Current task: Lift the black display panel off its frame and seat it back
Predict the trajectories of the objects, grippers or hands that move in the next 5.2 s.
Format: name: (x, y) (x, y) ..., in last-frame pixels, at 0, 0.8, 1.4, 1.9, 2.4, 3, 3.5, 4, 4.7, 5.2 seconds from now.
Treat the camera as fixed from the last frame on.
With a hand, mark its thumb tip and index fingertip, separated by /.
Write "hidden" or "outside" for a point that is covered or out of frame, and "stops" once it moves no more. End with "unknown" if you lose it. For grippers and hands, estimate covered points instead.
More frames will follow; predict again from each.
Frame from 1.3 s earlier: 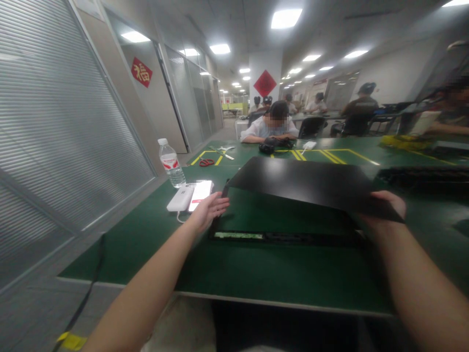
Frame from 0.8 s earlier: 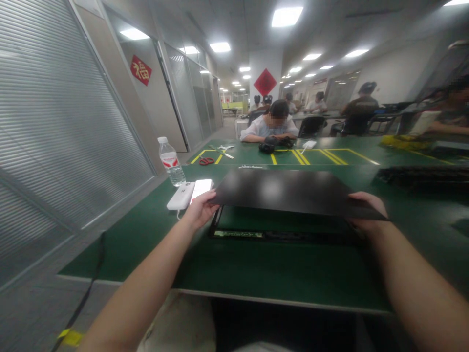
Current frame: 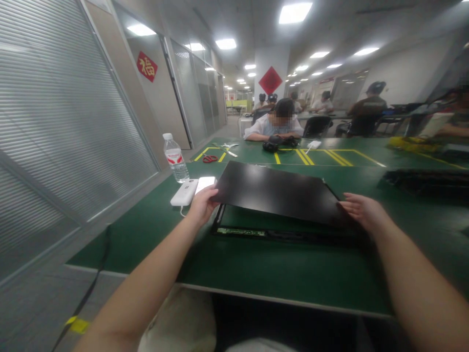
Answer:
black display panel: (277, 192) (277, 192) (277, 194) (281, 198) stops
left hand: (220, 191)/(220, 186) (224, 195)/(224, 188) (227, 198)/(225, 192) (232, 206)/(229, 199) (231, 207)/(233, 195) (234, 204)/(231, 194) stops

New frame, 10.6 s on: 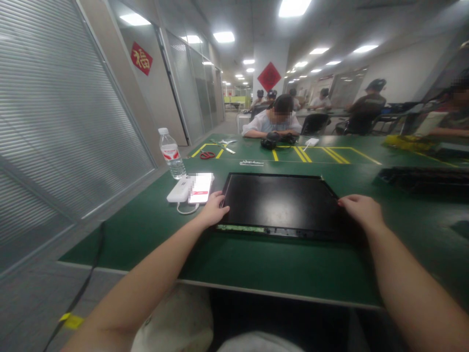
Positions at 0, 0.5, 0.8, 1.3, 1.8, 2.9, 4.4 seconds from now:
left hand: (229, 208)/(229, 201) (229, 209)/(230, 198) (233, 212)/(231, 199) (233, 224)/(238, 214) (229, 222)/(231, 204) (230, 221)/(230, 212) (218, 203)/(229, 197)

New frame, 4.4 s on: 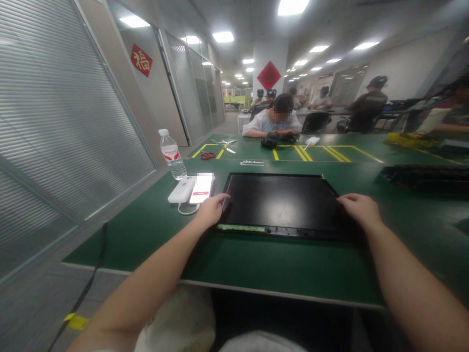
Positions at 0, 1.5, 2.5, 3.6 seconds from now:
left hand: (219, 204)/(230, 197) (229, 195)/(223, 186) (231, 195)/(228, 194) (236, 206)/(229, 202)

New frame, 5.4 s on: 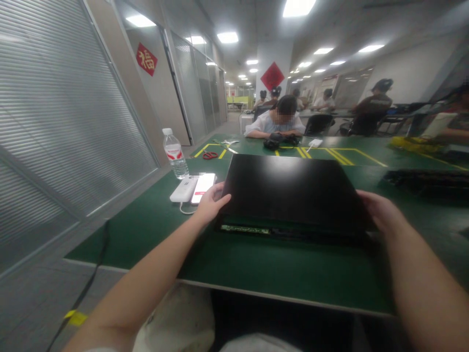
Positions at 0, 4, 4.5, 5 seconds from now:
black display panel: (289, 188) hidden (305, 182) (277, 186)
left hand: (234, 195)/(229, 188) (236, 202)/(237, 194) (223, 186)/(228, 185) (213, 186)/(215, 178)

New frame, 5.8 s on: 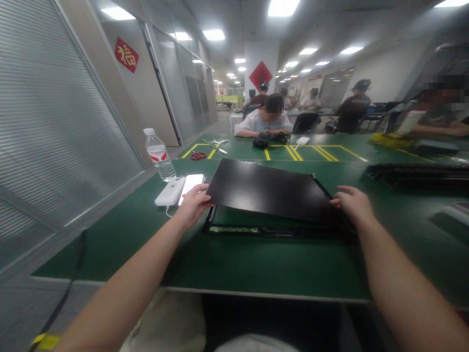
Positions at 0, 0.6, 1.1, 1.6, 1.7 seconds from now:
left hand: (212, 198)/(209, 189) (217, 201)/(213, 192) (220, 205)/(217, 196) (222, 202)/(221, 192) (222, 202)/(221, 192)

